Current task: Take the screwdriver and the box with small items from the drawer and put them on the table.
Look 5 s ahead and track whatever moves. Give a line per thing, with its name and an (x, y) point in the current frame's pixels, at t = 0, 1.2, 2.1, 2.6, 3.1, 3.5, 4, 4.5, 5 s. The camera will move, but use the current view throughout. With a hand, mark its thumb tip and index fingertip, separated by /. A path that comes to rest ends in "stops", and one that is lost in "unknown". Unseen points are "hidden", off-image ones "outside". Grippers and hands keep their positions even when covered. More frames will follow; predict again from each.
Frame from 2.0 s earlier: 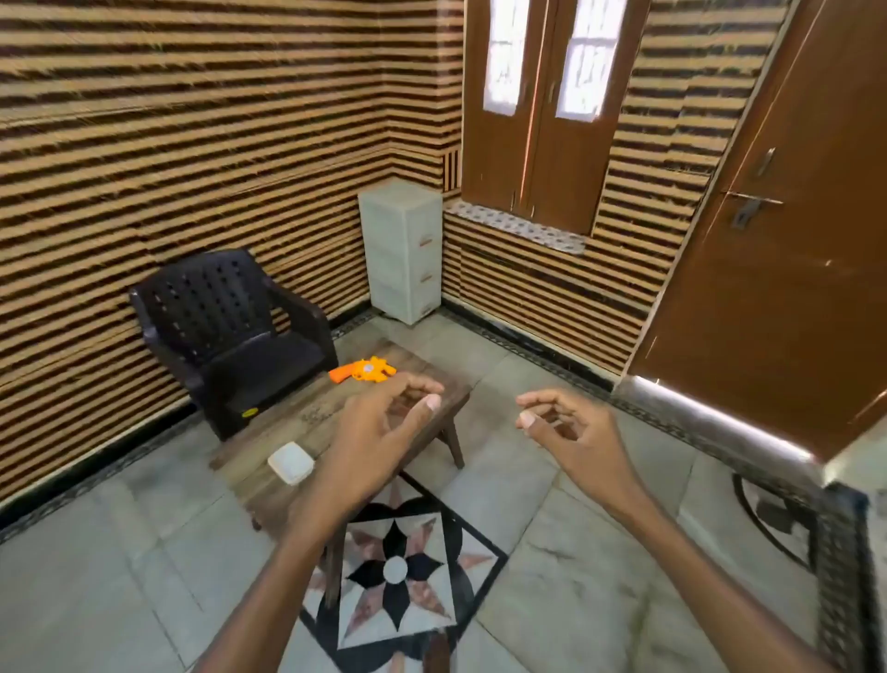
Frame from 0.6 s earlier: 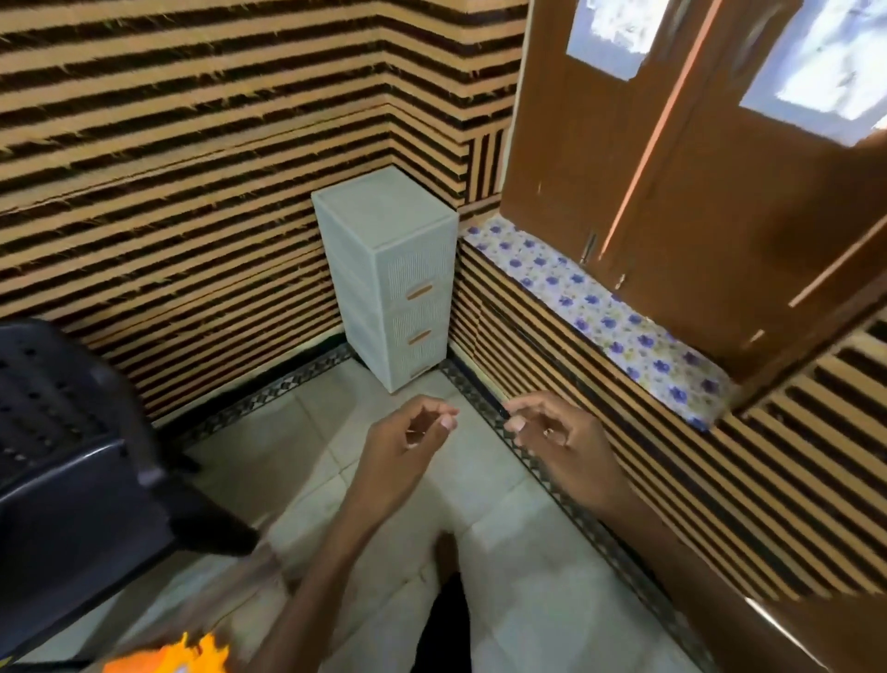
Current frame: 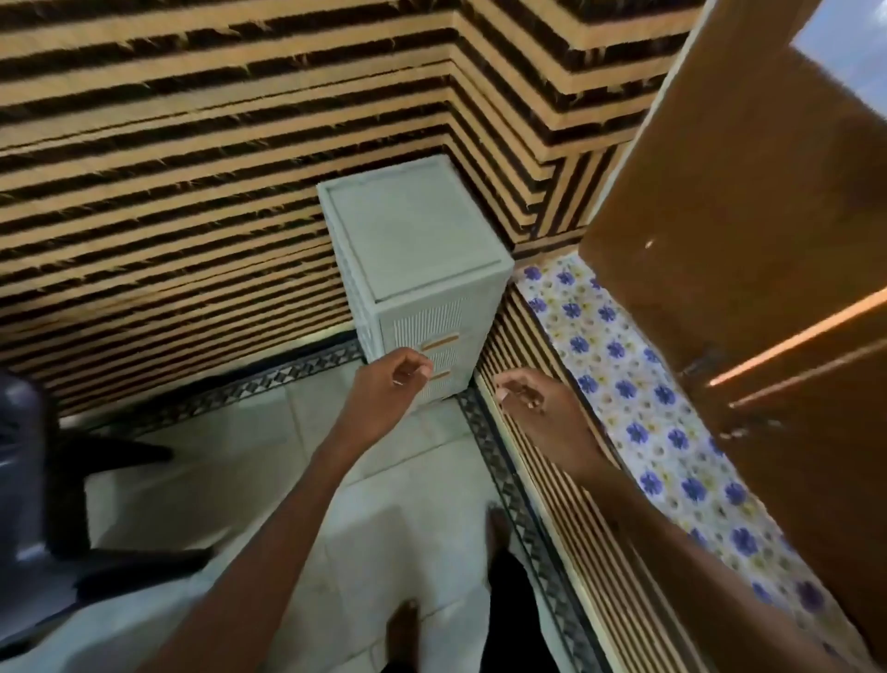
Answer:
small blue-lidded plastic box: hidden hidden hidden (444, 317) (430, 323) (436, 335) (468, 337) (433, 264) (422, 248)
yellow screwdriver: hidden hidden hidden (465, 311) (451, 315) (456, 329) (498, 328) (478, 245) (458, 241)
ribbed white drawer flap with orange handle: (437, 321) (446, 339) (445, 299) stops
left hand: (427, 371)/(431, 372) (469, 391)/(459, 363) (438, 322)/(446, 307) (447, 352)/(449, 349) (422, 332)/(420, 333) (429, 352)/(427, 348) (456, 354)/(452, 357) (427, 278)/(419, 279) (417, 258)/(410, 261)
right hand: (501, 393)/(492, 383) (507, 286)/(484, 266) (497, 287)/(480, 267) (482, 330)/(481, 329) (451, 322)/(459, 324) (460, 342)/(464, 348) (509, 347)/(512, 351) (489, 262)/(487, 266) (466, 251)/(466, 258)

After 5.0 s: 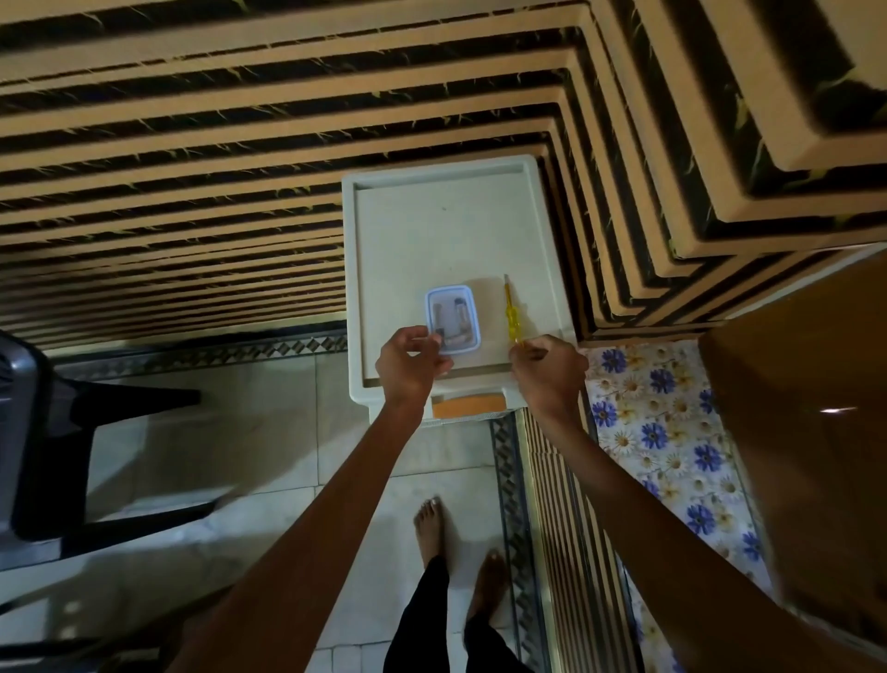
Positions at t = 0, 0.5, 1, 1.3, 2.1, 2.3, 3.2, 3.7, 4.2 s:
ribbed white drawer flap with orange handle: (464, 404) (466, 400) (460, 394) (461, 416) (459, 387) (460, 386) (458, 388) (461, 396) (461, 396)
left hand: (436, 337)/(428, 335) (451, 408)/(460, 396) (459, 447)/(469, 401) (457, 468)/(466, 434) (453, 433)/(457, 420) (451, 427)/(456, 414) (450, 439)/(456, 401) (440, 434)/(443, 425) (412, 421)/(413, 426)
right hand: (514, 344)/(512, 350) (523, 389)/(518, 379) (546, 394)/(530, 380) (550, 396)/(534, 382) (546, 388)/(534, 367) (548, 388)/(533, 366) (551, 399)/(533, 366) (540, 416)/(527, 388) (513, 415)/(517, 401)

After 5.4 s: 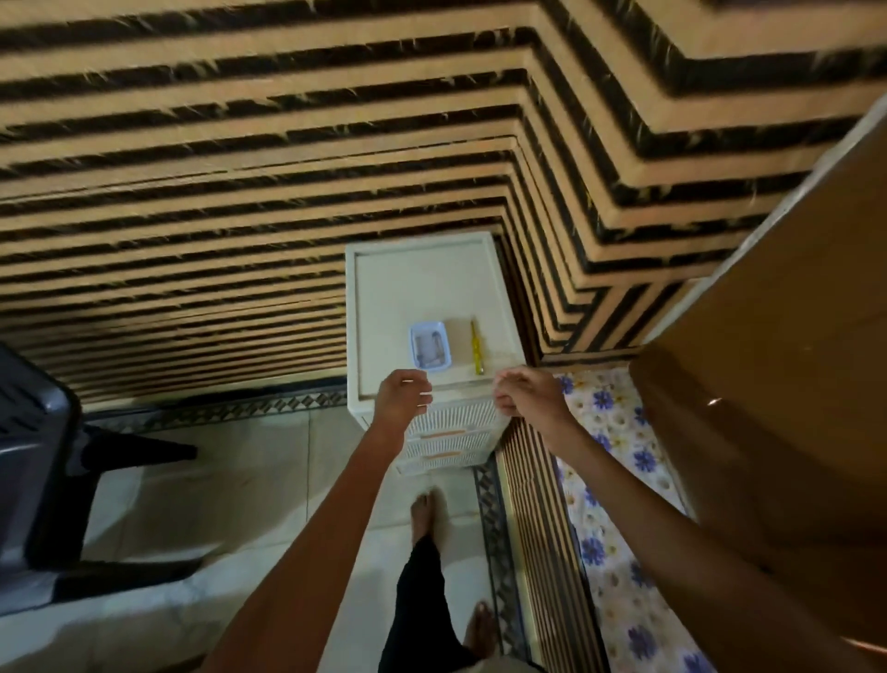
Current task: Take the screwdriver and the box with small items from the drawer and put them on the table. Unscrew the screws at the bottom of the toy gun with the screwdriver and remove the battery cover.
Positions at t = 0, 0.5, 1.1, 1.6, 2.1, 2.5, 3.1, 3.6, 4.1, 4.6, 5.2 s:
small blue-lidded plastic box: (430, 346) (430, 345) (414, 370) (319, 593) outside outside outside outside outside outside outside
yellow screwdriver: (477, 347) (476, 336) (474, 371) (409, 544) outside outside outside outside outside outside outside
left hand: (418, 387)/(426, 382) (422, 347)/(414, 353) (402, 377)/(390, 382) (302, 623)/(297, 611) outside outside outside outside outside outside outside
right hand: (502, 385)/(498, 381) (473, 351)/(486, 350) (471, 380)/(477, 380) (410, 562)/(406, 559) outside outside outside outside outside outside outside

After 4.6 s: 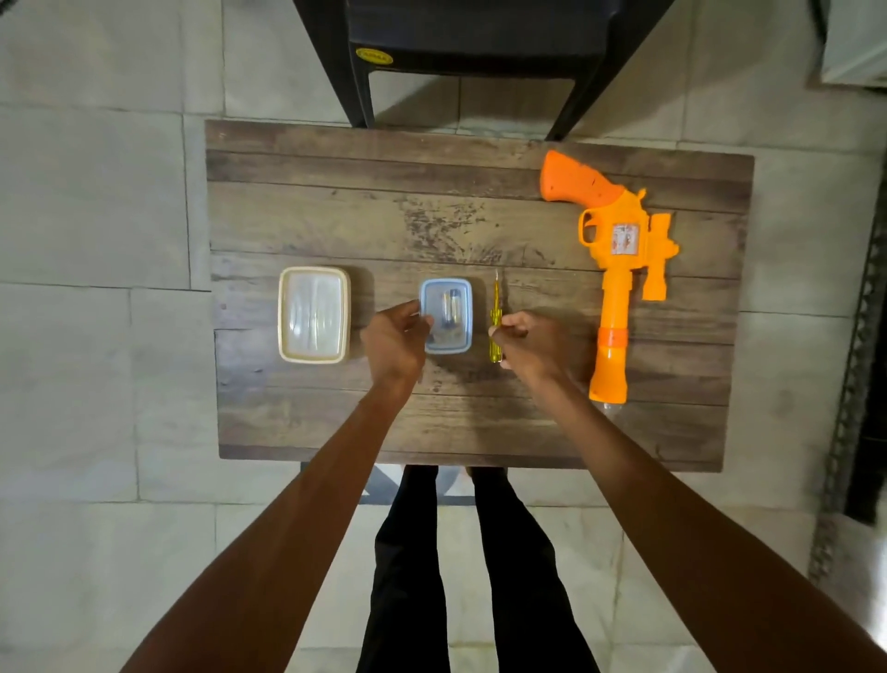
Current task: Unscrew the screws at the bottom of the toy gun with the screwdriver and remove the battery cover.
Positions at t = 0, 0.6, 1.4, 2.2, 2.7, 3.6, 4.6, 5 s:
small blue-lidded plastic box: (446, 315) (417, 314) (405, 313) (390, 321) stops
yellow screwdriver: (496, 318) (463, 316) (452, 313) (448, 307) stops
left hand: (431, 316)/(433, 301) (391, 319)/(392, 313) (378, 314)/(376, 315) (625, 517)/(669, 548) outside unknown
right hand: (486, 329)/(494, 324) (459, 328)/(468, 321) (445, 328)/(455, 323) (754, 521)/(731, 500) outside unknown

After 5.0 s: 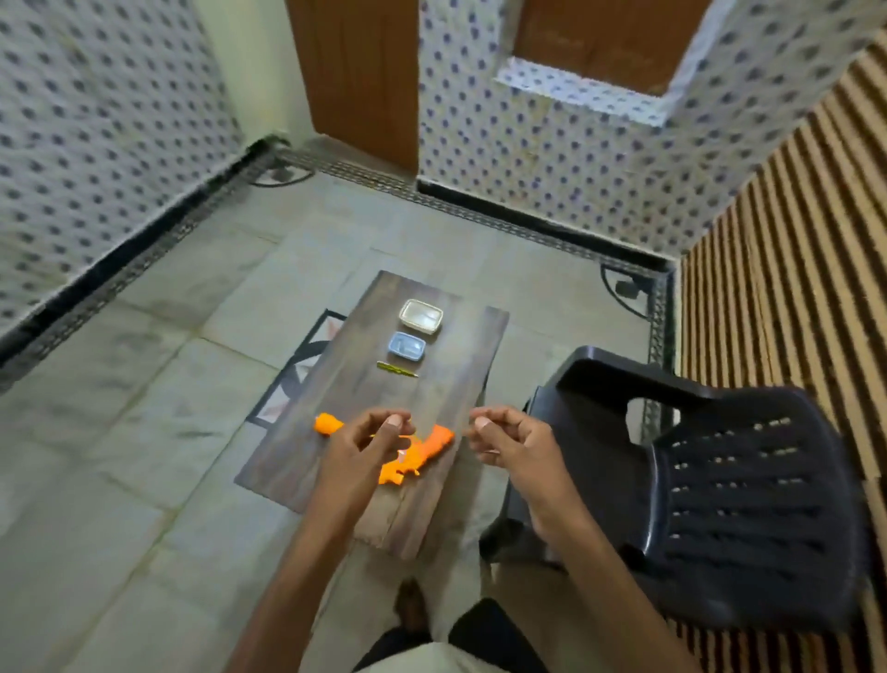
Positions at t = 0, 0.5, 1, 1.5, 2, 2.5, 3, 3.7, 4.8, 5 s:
left hand: (397, 416)/(407, 417) (324, 389)/(337, 384) (352, 291)/(359, 284) (366, 322)/(369, 316) (361, 339)/(365, 332) (396, 303)/(395, 299) (383, 334)/(386, 332) (364, 380)/(365, 378) (453, 439)/(457, 437) (453, 436)/(459, 434)
right hand: (479, 423)/(468, 419) (396, 351)/(385, 351) (385, 266)/(377, 271) (376, 290)/(371, 298) (382, 306)/(377, 314) (401, 271)/(395, 279) (393, 315)/(390, 320) (367, 368)/(365, 372) (469, 405)/(468, 409) (468, 417)/(462, 415)

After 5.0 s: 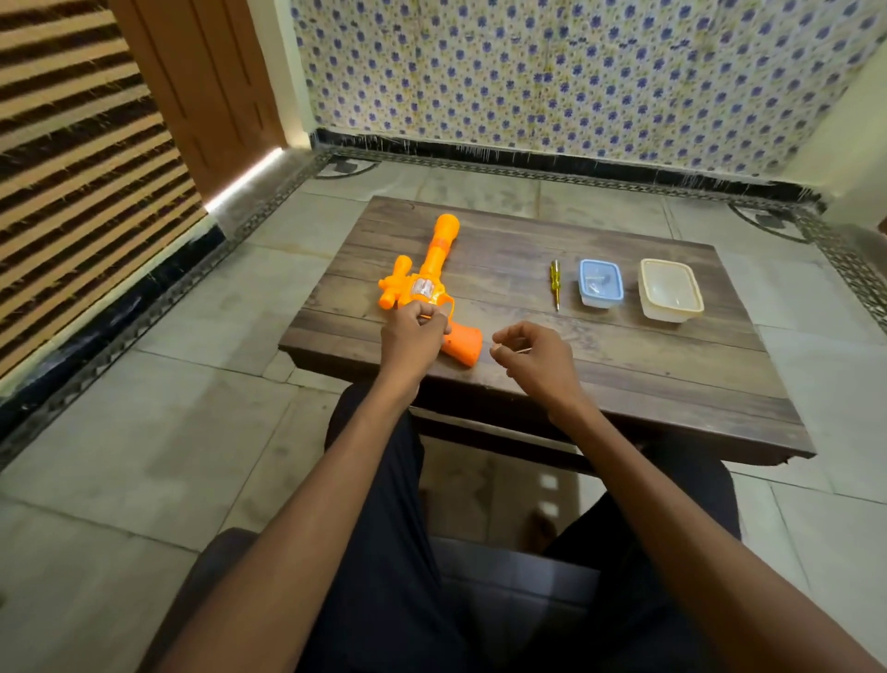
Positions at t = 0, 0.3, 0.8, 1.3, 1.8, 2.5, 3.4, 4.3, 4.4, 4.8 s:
yellow screwdriver: (554, 283) (554, 283) (554, 283) (536, 278) (518, 273) (474, 285) (463, 300) (458, 309) stops
left hand: (444, 308)/(449, 316) (416, 313)/(423, 321) (426, 309)/(429, 312) (460, 295)/(457, 296) (458, 293)/(455, 296) (455, 298)/(458, 303) (455, 301)/(451, 300) (454, 295)/(447, 302) stops
right hand: (495, 346)/(496, 339) (456, 360)/(474, 314) (451, 350)/(468, 324) (551, 280)/(550, 277) (522, 281)/(524, 266) (470, 288)/(474, 244) (464, 265)/(481, 278) (453, 284)/(475, 291) (456, 289)/(465, 294) (457, 293)/(471, 299)

